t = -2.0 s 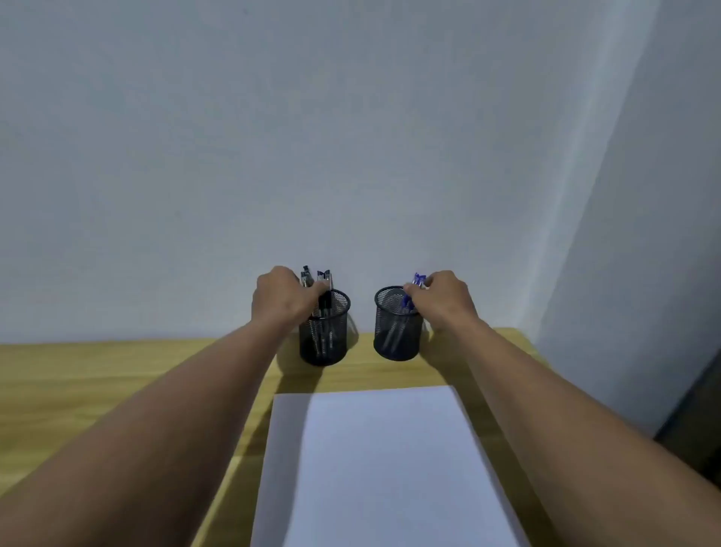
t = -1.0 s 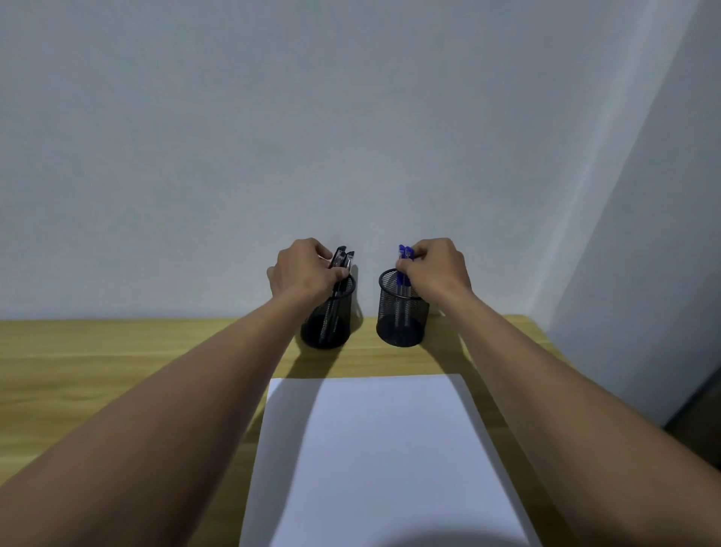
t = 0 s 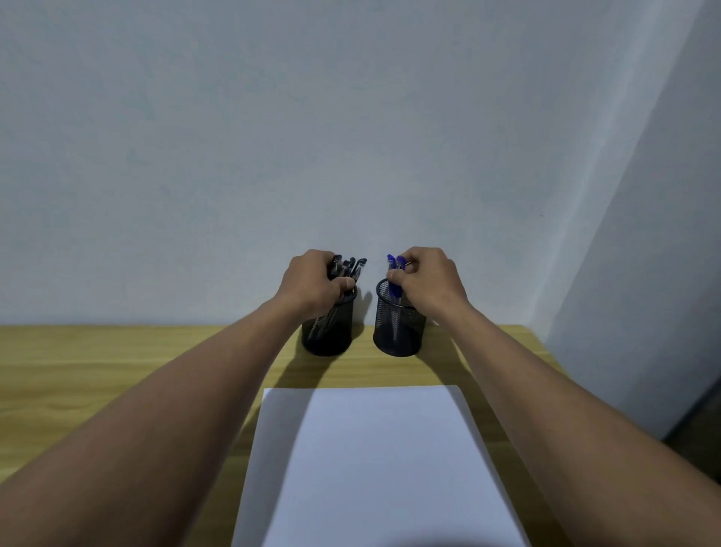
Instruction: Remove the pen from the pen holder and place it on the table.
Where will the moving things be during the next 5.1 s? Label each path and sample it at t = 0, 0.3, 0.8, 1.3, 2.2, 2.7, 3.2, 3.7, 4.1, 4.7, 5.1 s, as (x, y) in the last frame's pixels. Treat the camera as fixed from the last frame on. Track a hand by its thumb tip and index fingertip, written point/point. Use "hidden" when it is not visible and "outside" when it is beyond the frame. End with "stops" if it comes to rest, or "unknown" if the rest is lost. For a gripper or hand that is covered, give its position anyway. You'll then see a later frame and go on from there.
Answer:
bunch of black pens: (336, 295) (336, 297) (336, 297) (336, 292) (323, 232) (321, 357) (345, 364) (348, 374) (297, 387) stops
blue pen: (393, 293) (393, 294) (392, 295) (394, 288) (413, 247) (423, 337) (391, 366) (413, 378) (428, 377) (436, 352) (437, 352)
blue pen: (399, 293) (399, 293) (401, 292) (404, 283) (451, 237) (448, 376) (401, 393) (417, 411) (398, 440) stops
blue pen cap: hidden hidden hidden hidden hidden hidden hidden (391, 378) (398, 377) (397, 350) (376, 351)
left hand: (350, 280)/(335, 284) (352, 286)/(344, 279) (354, 288)/(341, 285) (347, 280)/(331, 283) (347, 217)/(342, 206) (332, 344)/(332, 321) (338, 358)/(341, 343) (339, 373)/(341, 352) (390, 372)/(392, 369) (376, 345)/(382, 348) (367, 351)/(368, 336)
right hand: (391, 270)/(394, 269) (391, 271)/(394, 271) (391, 272)/(394, 271) (394, 264)/(396, 263) (409, 220)/(410, 214) (425, 335)/(420, 334) (405, 361)/(392, 352) (427, 363)/(407, 359) (450, 370)/(432, 372) (449, 355)/(449, 352) (416, 351)/(418, 353)

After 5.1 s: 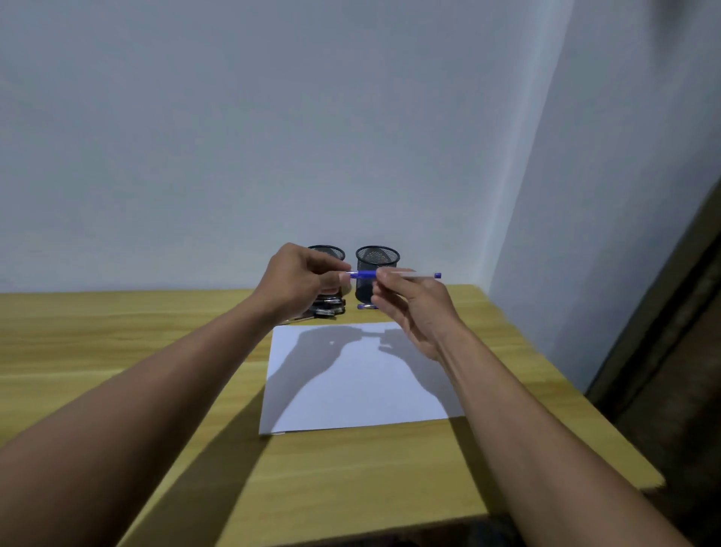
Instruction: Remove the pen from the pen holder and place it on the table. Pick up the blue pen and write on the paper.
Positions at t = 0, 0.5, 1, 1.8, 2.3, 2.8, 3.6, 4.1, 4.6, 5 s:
blue pen: (392, 275) (381, 275) (360, 272) (338, 316) (339, 326) (314, 313) (314, 320) (317, 319) (320, 312) (334, 298)
blue pen cap: (353, 275) (339, 278) (316, 279) (261, 319) (249, 328) (250, 331) (250, 331) (250, 331) (250, 331) (263, 321)
left hand: (347, 277)/(348, 270) (329, 280)/(335, 279) (310, 277)/(314, 276) (249, 325)/(256, 320) (258, 332)/(252, 320) (276, 363)/(262, 348) (276, 364)/(261, 345) (274, 363)/(260, 344) (275, 362)/(260, 343) (256, 317)/(242, 320)
right hand: (378, 274)/(379, 275) (356, 277)/(357, 276) (335, 276)/(336, 275) (313, 315)/(307, 320) (314, 330)/(310, 339) (290, 326)/(296, 329) (288, 334)/(292, 338) (294, 330)/(297, 334) (296, 323)/(297, 329) (313, 305)/(310, 310)

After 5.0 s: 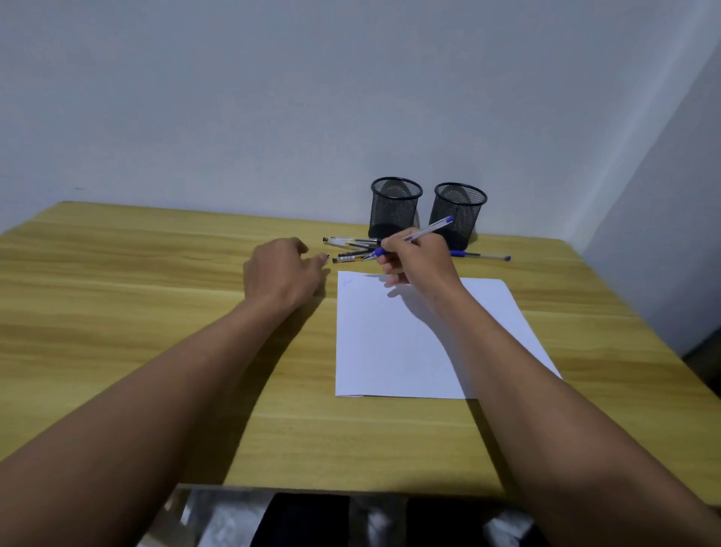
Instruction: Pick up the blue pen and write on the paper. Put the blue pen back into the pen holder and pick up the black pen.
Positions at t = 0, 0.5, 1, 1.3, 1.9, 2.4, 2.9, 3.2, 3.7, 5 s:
blue pen: (412, 238) (431, 237) (445, 226) (441, 223) (427, 222) (468, 239) (584, 260) (574, 268) (559, 260) (576, 276)
blue pen: (473, 255) (473, 255) (473, 255) (473, 255) (473, 255) (473, 255) (473, 255) (473, 255) (473, 255) (481, 227)
blue pen cap: (333, 255) (354, 242) (386, 229) (390, 226) (382, 222) (422, 229) (555, 245) (553, 255) (545, 254) (547, 256)
blue pen cap: (437, 253) (437, 253) (437, 253) (437, 253) (437, 253) (437, 253) (437, 253) (437, 253) (437, 253) (433, 228)
left hand: (324, 250)/(307, 253) (352, 253)/(349, 243) (385, 239)/(386, 231) (384, 232)/(386, 222) (371, 230)/(374, 224) (419, 231)/(419, 217) (555, 279)/(536, 256) (573, 295)/(542, 280) (547, 271)/(533, 255) (422, 225)/(435, 223)
right hand: (386, 243)/(383, 249) (407, 237)/(407, 235) (419, 226)/(422, 224) (411, 222)/(415, 221) (428, 226)/(436, 215) (477, 242)/(473, 241) (600, 264)/(591, 268) (589, 268)/(582, 273) (574, 249)/(575, 244) (487, 220)/(491, 213)

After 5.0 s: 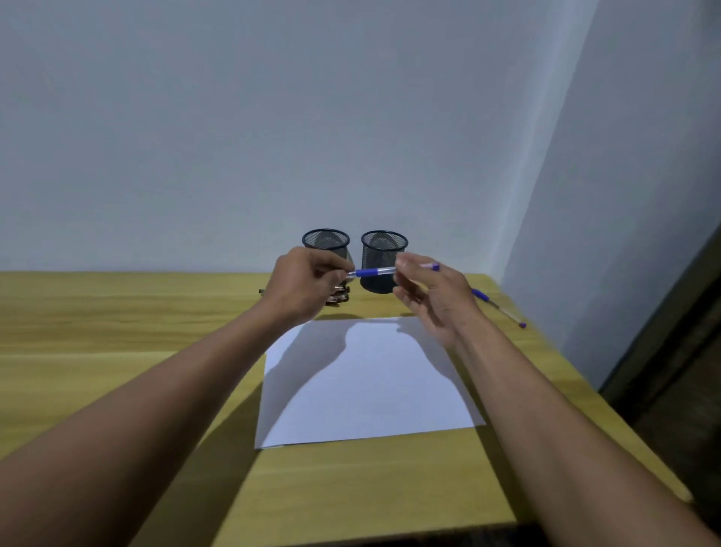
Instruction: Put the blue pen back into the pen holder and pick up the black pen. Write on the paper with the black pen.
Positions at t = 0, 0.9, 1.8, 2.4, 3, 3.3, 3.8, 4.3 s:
blue pen: (390, 271) (318, 269) (328, 285) (324, 314) (319, 322) (319, 320) (325, 320) (326, 319)
blue pen cap: (350, 274) (264, 278) (233, 301) (251, 319) (245, 324) stops
left hand: (339, 273)/(351, 270) (256, 282)/(261, 275) (223, 300)/(223, 295) (249, 316)/(246, 311) (267, 362)/(260, 342) stops
right hand: (395, 264)/(398, 258) (285, 271)/(285, 272) (300, 288)/(302, 290) (296, 321)/(290, 329) (288, 328)/(293, 335) (289, 326)/(292, 332) (295, 327)/(300, 334) (300, 323)/(301, 335)

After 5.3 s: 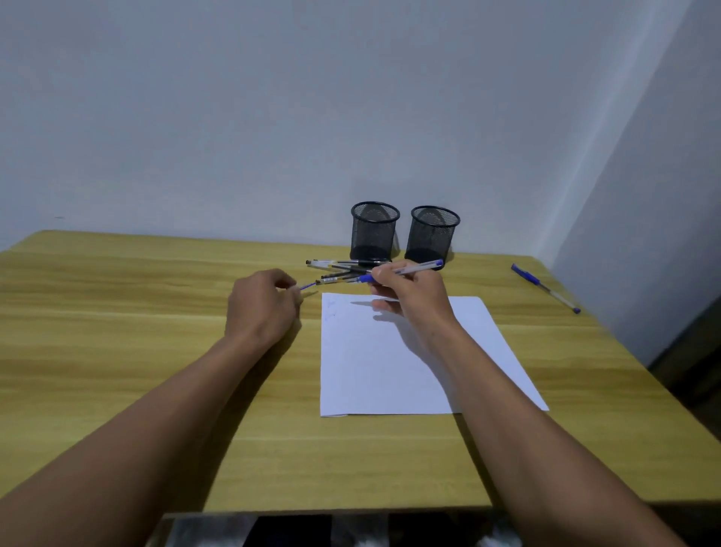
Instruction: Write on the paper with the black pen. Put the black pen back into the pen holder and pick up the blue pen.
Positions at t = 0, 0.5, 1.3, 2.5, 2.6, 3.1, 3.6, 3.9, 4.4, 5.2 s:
blue pen: (398, 272) (422, 257) (423, 259) (562, 259) (571, 268) (555, 281) stops
blue pen cap: (305, 286) (350, 260) (373, 261) (527, 240) (540, 251) (533, 267) stops
left hand: (295, 286)/(296, 287) (344, 264)/(345, 260) (364, 265)/(367, 258) (502, 270)/(488, 261) (520, 276)/(503, 265) (533, 297)/(511, 279) (515, 282)/(496, 259) (424, 268)/(416, 257) (321, 268)/(332, 256) (331, 233)/(346, 222)
right hand: (374, 272)/(373, 274) (398, 258)/(400, 256) (397, 256)/(398, 257) (565, 263)/(560, 264) (573, 270)/(568, 272) (562, 282)/(556, 286) (558, 271)/(554, 272) (476, 258)/(473, 258) (376, 274)/(370, 271) (374, 256)/(371, 257)

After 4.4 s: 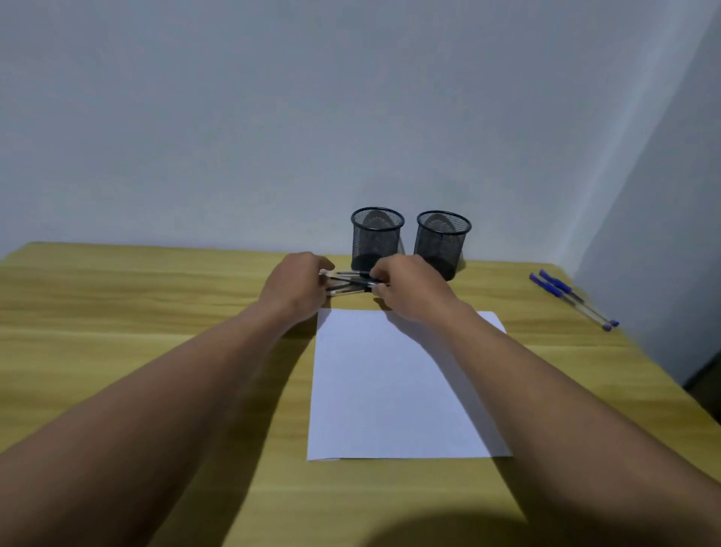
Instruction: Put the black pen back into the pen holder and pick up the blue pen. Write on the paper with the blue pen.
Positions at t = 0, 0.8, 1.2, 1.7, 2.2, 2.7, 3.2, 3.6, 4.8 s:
black pen with white label: hidden (362, 256) (405, 244) (406, 253) (387, 265) (379, 259) (398, 268) (380, 299) (371, 318)
black pen cap: hidden hidden (357, 275) (347, 264) (331, 273) (322, 271) (297, 280) (306, 299) (290, 312)
left hand: (318, 278)/(331, 264) (325, 241)/(341, 228) (349, 260)/(357, 261) (341, 265)/(348, 257) (324, 274)/(328, 272) (317, 272)/(323, 269) (286, 289)/(291, 286) (305, 308)/(299, 297) (316, 359)/(306, 336)
right hand: (378, 284)/(372, 280) (373, 266)/(371, 266) (380, 258)/(383, 250) (373, 253)/(373, 259) (356, 263)/(356, 270) (342, 265)/(341, 266) (365, 275)/(365, 276) (352, 305)/(348, 312) (338, 326)/(347, 335)

